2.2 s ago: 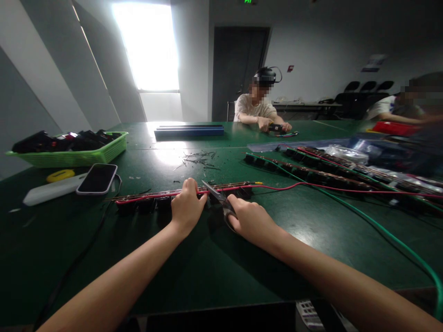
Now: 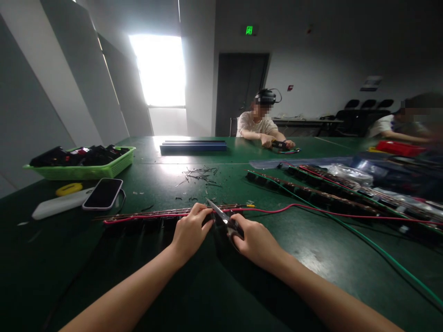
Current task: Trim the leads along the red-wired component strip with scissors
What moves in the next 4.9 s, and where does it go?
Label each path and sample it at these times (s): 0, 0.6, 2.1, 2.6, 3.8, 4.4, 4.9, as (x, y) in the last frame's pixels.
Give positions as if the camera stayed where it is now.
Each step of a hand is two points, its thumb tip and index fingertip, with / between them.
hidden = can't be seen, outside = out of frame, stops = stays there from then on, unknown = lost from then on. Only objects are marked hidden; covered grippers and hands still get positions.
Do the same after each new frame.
metal scissors with black handles: (226, 221) (228, 221) (233, 217) (230, 216) (228, 221) (257, 209) (248, 212)
left hand: (212, 218)/(213, 211) (211, 212)/(214, 212) (217, 209)/(218, 213) (216, 209)/(218, 213) (213, 218)/(220, 216) (217, 211)/(218, 216) (218, 212)/(218, 217)
right hand: (235, 235)/(230, 225) (236, 235)/(230, 225) (234, 230)/(231, 221) (234, 231)/(231, 222) (231, 240)/(231, 217) (242, 217)/(250, 206) (238, 221)/(242, 208)

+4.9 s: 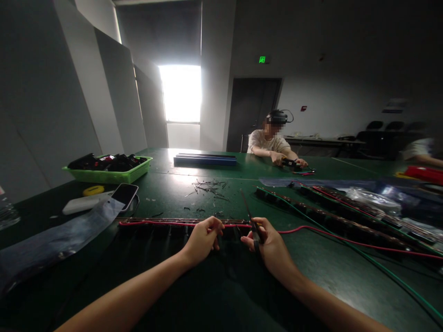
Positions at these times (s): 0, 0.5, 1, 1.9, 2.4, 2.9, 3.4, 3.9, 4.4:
metal scissors with black handles: (254, 228) (239, 231) (236, 234) (238, 239) stops
right hand: (243, 236)/(248, 224) (240, 244)/(239, 229) (239, 252)/(236, 231) (244, 253)/(242, 239) (241, 252)/(241, 239) stops

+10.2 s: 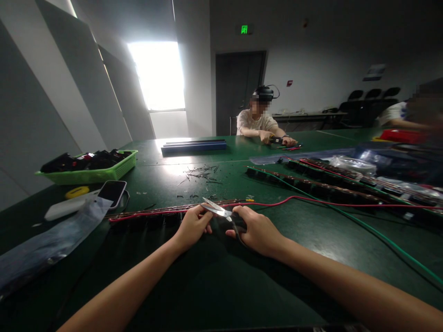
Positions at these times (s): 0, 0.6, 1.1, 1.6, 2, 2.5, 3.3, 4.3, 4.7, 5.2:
metal scissors with black handles: (228, 216) (228, 216) (229, 216) (229, 214) (231, 209) (231, 212) (229, 217) (229, 216) (229, 215) (234, 208)
right hand: (229, 231)/(232, 214) (229, 231)/(232, 213) (230, 230)/(231, 213) (229, 230)/(231, 213) (230, 223)/(234, 213) (230, 229)/(234, 216) (228, 234)/(232, 215) (228, 233)/(232, 215) (229, 232)/(231, 215) (232, 221)/(234, 212)

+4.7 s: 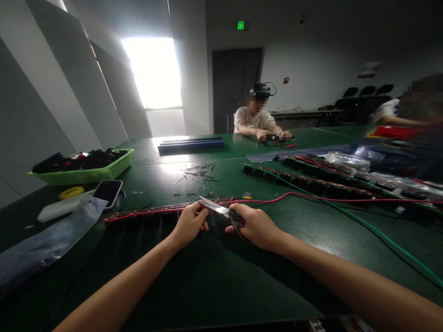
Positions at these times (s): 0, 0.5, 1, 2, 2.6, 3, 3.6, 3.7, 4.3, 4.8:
metal scissors with black handles: (227, 212) (232, 204) (228, 209) (227, 213) (227, 213) (227, 213) (228, 212) (231, 205) (228, 211) (227, 211)
right hand: (227, 228)/(229, 212) (229, 218)/(232, 209) (227, 226)/(231, 212) (226, 231)/(230, 212) (226, 230)/(230, 212) (228, 230)/(229, 212) (229, 226)/(229, 211) (229, 220)/(231, 209) (228, 227)/(230, 212) (228, 228)/(229, 214)

